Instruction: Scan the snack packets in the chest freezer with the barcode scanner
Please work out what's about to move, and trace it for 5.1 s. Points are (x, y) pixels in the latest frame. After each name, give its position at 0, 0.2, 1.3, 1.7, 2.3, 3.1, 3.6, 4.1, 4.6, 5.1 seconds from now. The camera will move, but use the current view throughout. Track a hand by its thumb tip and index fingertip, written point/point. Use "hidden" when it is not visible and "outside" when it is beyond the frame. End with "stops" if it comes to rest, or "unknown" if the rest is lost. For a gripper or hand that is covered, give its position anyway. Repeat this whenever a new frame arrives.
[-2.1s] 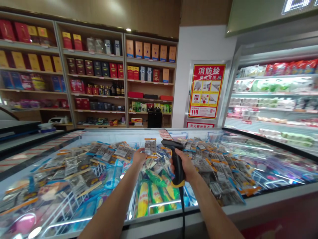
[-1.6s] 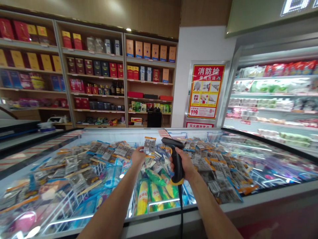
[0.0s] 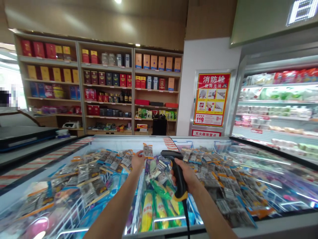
black and yellow barcode scanner: (177, 171) (179, 169) (196, 165) (188, 165) (186, 163) (217, 179) (190, 180) (189, 175) (219, 179) (224, 186)
orange-edged snack packet: hidden hidden (173, 155) (159, 152) (141, 154) hidden hidden hidden hidden hidden
blue-edged snack packet: hidden hidden hidden hidden hidden (189, 176) (159, 164) (151, 165) (139, 167) hidden
left hand: (143, 156)/(143, 152) (139, 157)/(139, 152) (169, 154)/(166, 150) (155, 158)/(154, 151) (133, 160)/(134, 153) (187, 178)/(182, 166) (155, 162)/(150, 152) unknown
right hand: (175, 159)/(172, 166) (177, 158)/(174, 164) (195, 155)/(193, 161) (187, 154)/(184, 161) (184, 152)/(181, 160) (212, 166)/(212, 176) (186, 166)/(183, 173) (186, 163)/(184, 171) (214, 167)/(214, 174) (219, 171)/(219, 181)

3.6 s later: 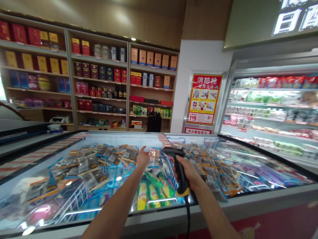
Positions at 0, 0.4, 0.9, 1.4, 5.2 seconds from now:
black and yellow barcode scanner: (179, 168) (179, 164) (202, 168) (206, 172) (177, 162)
blue-edged snack packet: (154, 157) (146, 158) (136, 159) hidden hidden
right hand: (177, 157)/(174, 163) (177, 154)/(175, 161) (200, 158)/(199, 164) (203, 161)/(202, 169) (175, 152)/(174, 159)

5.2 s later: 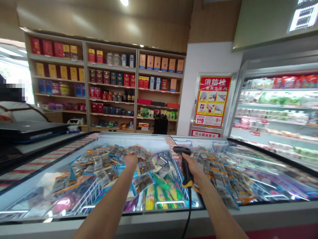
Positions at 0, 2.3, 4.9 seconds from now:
black and yellow barcode scanner: (185, 164) (190, 164) (197, 161)
left hand: (136, 153)/(136, 152) (147, 154)/(144, 151) (173, 153)/(173, 151)
right hand: (182, 154)/(182, 161) (188, 154)/(186, 160) (196, 151)/(194, 156)

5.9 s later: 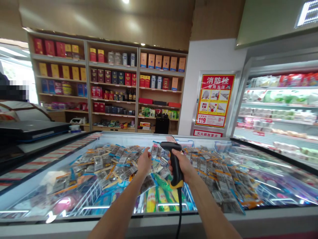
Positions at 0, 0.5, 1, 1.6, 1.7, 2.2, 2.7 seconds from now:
black and yellow barcode scanner: (174, 162) (167, 160) (165, 161) (169, 165) (168, 166) (172, 167) (183, 165)
blue-edged snack packet: (157, 151) (152, 154) (149, 155) (148, 158) (146, 157) (146, 166) hidden
left hand: (149, 156)/(149, 149) (145, 158)/(146, 150) (142, 160)/(144, 152) (140, 162)/(141, 154) (140, 162)/(141, 155) (145, 161)/(141, 159) (156, 157)/(156, 155)
right hand: (173, 150)/(169, 156) (165, 150)/(163, 156) (162, 152)/(160, 157) (166, 156)/(164, 160) (165, 156)/(163, 161) (169, 157)/(168, 163) (179, 154)/(176, 159)

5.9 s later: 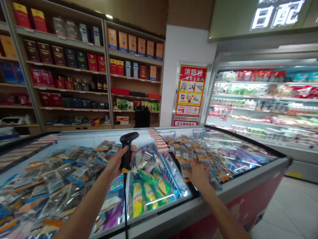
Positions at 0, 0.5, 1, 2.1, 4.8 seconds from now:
black and yellow barcode scanner: (127, 150) (120, 155) (130, 159) (128, 160) (90, 163)
left hand: (128, 148)/(131, 151) (120, 147)/(125, 154) (133, 152)/(134, 162) (129, 151)/(135, 158) (97, 154)/(97, 162)
right hand: (186, 170)/(191, 163) (164, 145)/(165, 143) (165, 145)/(165, 141) (164, 146)/(164, 142) (158, 148)/(159, 143)

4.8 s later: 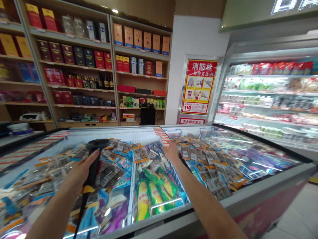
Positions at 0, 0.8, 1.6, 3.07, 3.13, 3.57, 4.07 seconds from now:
black and yellow barcode scanner: (94, 162) (123, 170) (133, 170) (86, 172) (79, 173) (98, 173) (132, 167)
orange-edged snack packet: hidden (177, 145) (165, 147) hidden hidden hidden hidden
left hand: (102, 153)/(101, 162) (127, 159)/(128, 167) (137, 159)/(139, 169) (92, 160)/(95, 167) (86, 161)/(89, 169) (103, 162)/(105, 170) (138, 159)/(138, 168)
right hand: (164, 147)/(165, 142) (176, 149)/(180, 143) (163, 151)/(167, 145) unknown

